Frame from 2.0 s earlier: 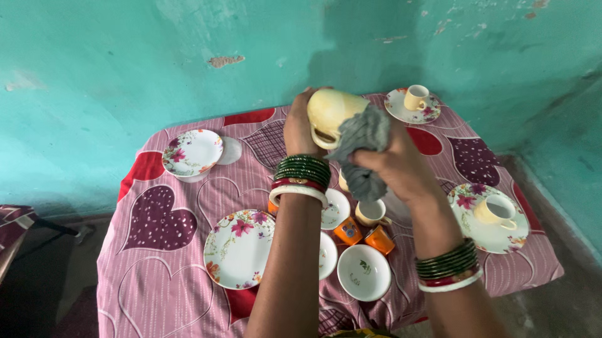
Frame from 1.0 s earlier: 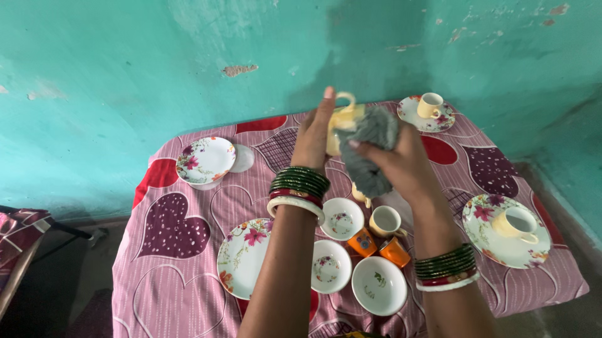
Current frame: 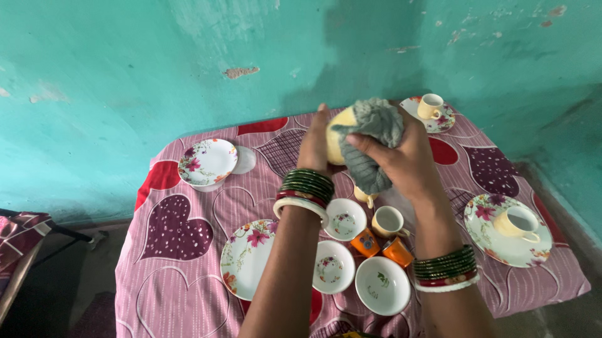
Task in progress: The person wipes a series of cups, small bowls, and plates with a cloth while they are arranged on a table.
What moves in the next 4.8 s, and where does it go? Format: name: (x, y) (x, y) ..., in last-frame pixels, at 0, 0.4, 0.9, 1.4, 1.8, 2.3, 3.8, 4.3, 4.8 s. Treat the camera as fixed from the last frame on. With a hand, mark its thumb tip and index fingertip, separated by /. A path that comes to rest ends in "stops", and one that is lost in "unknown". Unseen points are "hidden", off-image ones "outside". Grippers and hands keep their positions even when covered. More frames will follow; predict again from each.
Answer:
large pale yellow mug: (344, 135) (359, 157) (359, 151) (345, 139) (353, 142) (361, 131) (364, 132) (368, 137) (358, 126)
gray cloth: (373, 141) (383, 141) (415, 120) (370, 143) (381, 141) (385, 152) (395, 154) (392, 137) (377, 132)
left hand: (319, 107)/(342, 118) (348, 130)/(345, 120) (338, 116)/(358, 127) (339, 116)/(345, 127) (351, 113)/(349, 122) (340, 99)/(354, 112) (363, 108)/(338, 108) (371, 111)/(384, 119) (341, 109)/(371, 110)
right hand: (351, 136)/(362, 118) (366, 135)/(372, 119) (428, 109)/(426, 91) (356, 131)/(368, 109) (381, 110)/(381, 89) (398, 120)/(395, 105) (404, 118)/(380, 108) (393, 116)/(397, 96) (383, 121)/(386, 97)

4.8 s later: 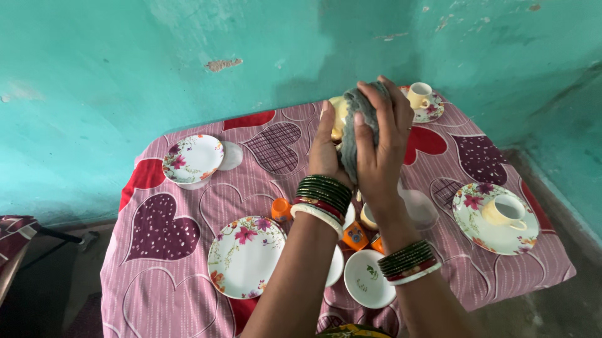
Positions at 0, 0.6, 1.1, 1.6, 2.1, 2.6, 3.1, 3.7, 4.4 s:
large pale yellow mug: (343, 119) (357, 119) (343, 112) (378, 150) (372, 141) (347, 118) (335, 127) (337, 110) (345, 95)
gray cloth: (359, 126) (388, 117) (379, 129) (403, 132) (398, 141) (370, 146) (368, 154) stops
left hand: (325, 102)/(357, 102) (334, 106)/(358, 106) (322, 97)/(341, 99) (380, 130)/(364, 120) (376, 123)/(347, 108) (336, 97)/(334, 99) (325, 83)/(330, 98) (329, 73)/(333, 78) (336, 74)/(337, 68)
right hand: (365, 115)/(369, 89) (398, 92)/(401, 76) (389, 103)/(395, 91) (412, 94)/(397, 95) (392, 107)/(392, 116) (357, 139)/(362, 111) (361, 164)/(361, 119) (365, 132)/(359, 110) (368, 132)/(359, 104)

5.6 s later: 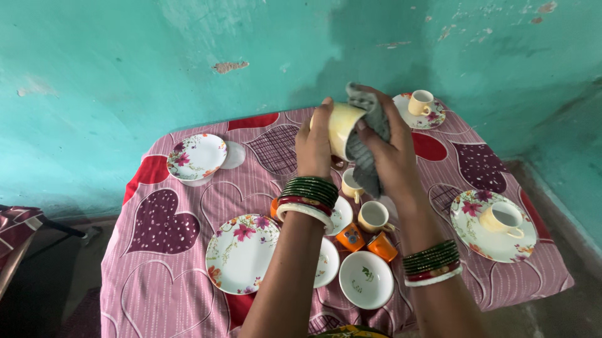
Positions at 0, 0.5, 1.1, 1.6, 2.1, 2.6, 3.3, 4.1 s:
large pale yellow mug: (341, 131) (359, 126) (355, 132) (361, 134) (357, 131) (353, 133) (309, 127) (308, 112)
gray cloth: (370, 136) (387, 130) (379, 131) (390, 116) (373, 161) (379, 119) (378, 139) (325, 136)
left hand: (324, 102)/(337, 115) (341, 105)/(348, 110) (342, 112)/(346, 120) (343, 116)/(356, 114) (345, 108)/(345, 103) (327, 113)/(343, 114) (269, 115)/(288, 103) (273, 96)/(289, 88)
right hand: (357, 126)/(359, 91) (381, 125)/(384, 94) (371, 133)/(379, 100) (382, 127)/(389, 92) (359, 139)/(370, 108) (374, 132)/(379, 99) (378, 131)/(384, 100) (314, 159)/(315, 117)

